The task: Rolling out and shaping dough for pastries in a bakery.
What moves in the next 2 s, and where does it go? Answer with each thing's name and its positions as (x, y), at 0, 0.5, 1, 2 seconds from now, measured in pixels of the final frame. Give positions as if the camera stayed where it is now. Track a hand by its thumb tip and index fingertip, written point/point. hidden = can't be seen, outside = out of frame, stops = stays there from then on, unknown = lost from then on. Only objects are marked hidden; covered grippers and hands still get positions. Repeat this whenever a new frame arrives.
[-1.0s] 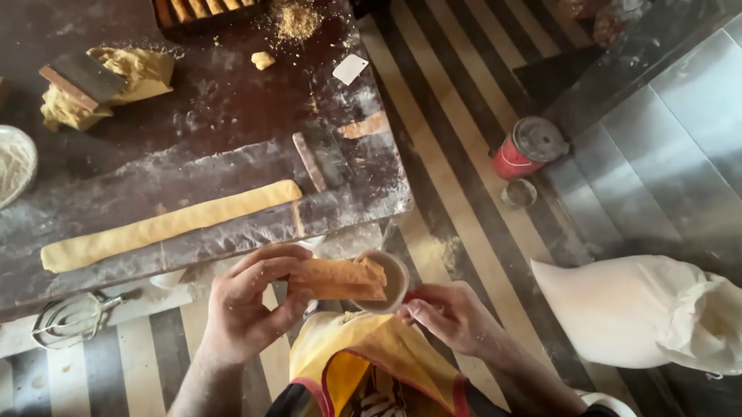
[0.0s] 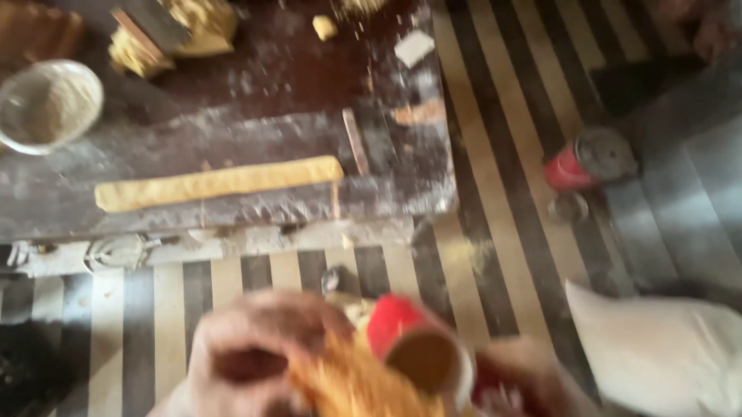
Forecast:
golden baked pastry stick: (357, 385) (317, 395) (193, 328) (177, 307)
red mug of tea: hidden hidden (323, 318) (280, 286)
left hand: (300, 391)/(314, 358) (267, 414)/(314, 391) (129, 369)/(173, 338) (164, 320)/(150, 302)

